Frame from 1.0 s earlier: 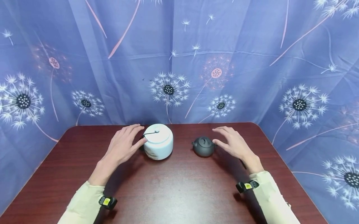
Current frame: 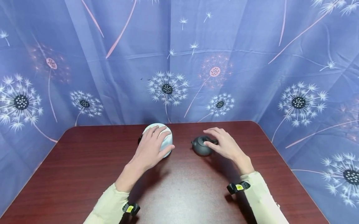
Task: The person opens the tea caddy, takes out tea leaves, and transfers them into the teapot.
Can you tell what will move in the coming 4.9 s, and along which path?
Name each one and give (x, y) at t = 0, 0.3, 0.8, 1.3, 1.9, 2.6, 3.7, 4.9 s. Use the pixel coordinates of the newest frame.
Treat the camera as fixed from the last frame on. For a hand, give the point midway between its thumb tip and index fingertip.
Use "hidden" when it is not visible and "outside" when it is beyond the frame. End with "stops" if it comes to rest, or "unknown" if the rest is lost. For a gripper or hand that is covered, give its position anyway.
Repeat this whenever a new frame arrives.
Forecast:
small dark clay teapot lid: (203, 141) (203, 141) (203, 141) (203, 141) (204, 140) (204, 140) (205, 140) (210, 136)
left hand: (173, 140) (183, 141) (193, 143) (197, 144) (198, 145) stops

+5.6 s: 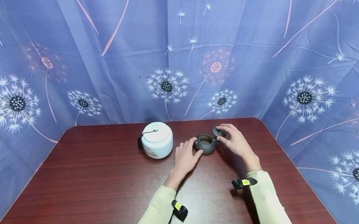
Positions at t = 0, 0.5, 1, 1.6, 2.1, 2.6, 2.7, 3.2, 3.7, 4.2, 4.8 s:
small dark clay teapot lid: (219, 132) (224, 132) (226, 135) (225, 138) stops
right hand: (219, 133) (224, 133) (226, 135) (224, 138) (224, 138) (224, 134) (224, 133) (218, 131) (211, 133) (203, 134) (189, 137)

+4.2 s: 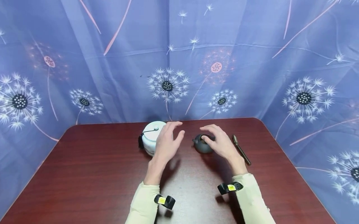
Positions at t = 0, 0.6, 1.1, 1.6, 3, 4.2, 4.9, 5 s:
left hand: (185, 128) (170, 123) (159, 123) (158, 124) (164, 131) stops
right hand: (203, 133) (189, 137) (181, 138) (176, 138) (170, 138) stops

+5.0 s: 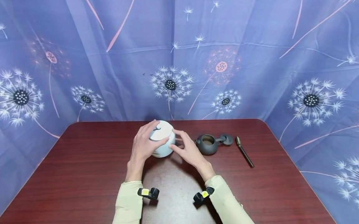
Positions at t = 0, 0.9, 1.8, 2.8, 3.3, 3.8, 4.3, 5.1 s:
white tea caddy lid with tassel: (159, 130) (159, 130) (159, 130) (154, 124) (147, 123) (140, 123) (137, 124) (132, 132)
left hand: (166, 131) (165, 130) (165, 129) (156, 122) (150, 121) (144, 120) (141, 122) (137, 130)

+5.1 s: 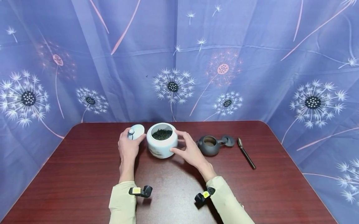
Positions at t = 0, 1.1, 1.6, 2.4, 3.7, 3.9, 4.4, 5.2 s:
white tea caddy lid with tassel: (135, 133) (137, 139) (137, 140) (133, 141) stops
left hand: (139, 131) (142, 139) (141, 137) (155, 128) (161, 132) stops
right hand: (174, 140) (174, 140) (174, 140) (174, 140) (181, 138) (184, 138) (194, 140) (213, 140)

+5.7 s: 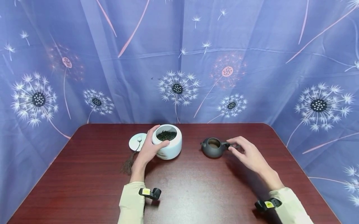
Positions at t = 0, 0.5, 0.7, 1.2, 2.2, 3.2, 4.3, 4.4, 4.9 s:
dark wooden tea scoop: (250, 153) (250, 153) (250, 153) (250, 153) (248, 154) (252, 144) (229, 129) (227, 130) (218, 127)
right hand: (230, 146) (238, 150) (240, 151) (246, 154) (248, 158) (252, 152) (237, 137) (235, 136) (228, 132)

